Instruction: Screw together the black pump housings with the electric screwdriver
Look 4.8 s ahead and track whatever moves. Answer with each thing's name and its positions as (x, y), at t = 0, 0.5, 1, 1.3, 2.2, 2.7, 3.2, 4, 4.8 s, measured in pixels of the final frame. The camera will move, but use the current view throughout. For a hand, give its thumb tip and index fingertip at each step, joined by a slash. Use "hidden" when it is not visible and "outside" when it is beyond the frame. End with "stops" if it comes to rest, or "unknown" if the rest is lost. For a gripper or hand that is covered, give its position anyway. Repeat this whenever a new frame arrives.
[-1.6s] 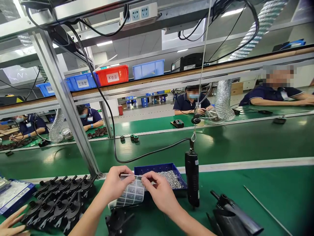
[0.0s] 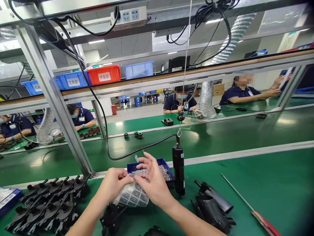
black pump housing: (155, 232) (155, 232) (170, 217) (173, 213) (170, 215) (171, 218) outside outside outside
black pump housing: (212, 213) (212, 213) (212, 213) (212, 213) (212, 213) (212, 213) (209, 201) (168, 218) (168, 219)
small silver label: (132, 176) (166, 198) (183, 223) (176, 226) (174, 228) (175, 232) outside hidden hidden
small silver label: (137, 159) (153, 169) (172, 182) (170, 184) (170, 186) (169, 187) (208, 167) (163, 193) (173, 225)
small silver label: hidden hidden (178, 175) (176, 177) hidden hidden hidden hidden (174, 183)
left hand: (133, 177)/(126, 184) outside/(149, 204) outside/(157, 195) (172, 234)/(166, 205) (172, 233)/(166, 206) outside/(169, 211) outside/(172, 227) (174, 229)/(161, 199) (171, 224)/(163, 203)
right hand: (136, 174)/(143, 154) (172, 193)/(168, 175) (186, 207)/(182, 179) (181, 212)/(179, 182) (179, 218)/(177, 187) (177, 230)/(170, 190) (195, 197)/(208, 172) outside/(165, 222) (174, 206)/(177, 188)

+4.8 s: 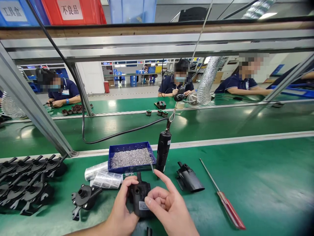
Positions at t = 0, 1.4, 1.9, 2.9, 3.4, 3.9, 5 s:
black pump housing: (190, 180) (181, 190) (162, 202) (163, 202) (161, 202) (164, 204) (164, 203)
small silver label: (152, 168) (194, 160) (174, 190) (165, 206) stops
left hand: (143, 203)/(138, 186) (141, 210)/(140, 186) (140, 208)/(137, 184) (138, 205)/(139, 184) (139, 204)/(138, 183) (162, 226)/(158, 185) (157, 207)/(163, 187)
right hand: (147, 192)/(154, 172) (182, 185)/(195, 161) (178, 187)/(180, 198) (165, 196)/(170, 207) (164, 199)/(168, 210) (163, 197)/(167, 193) (169, 198)/(169, 189)

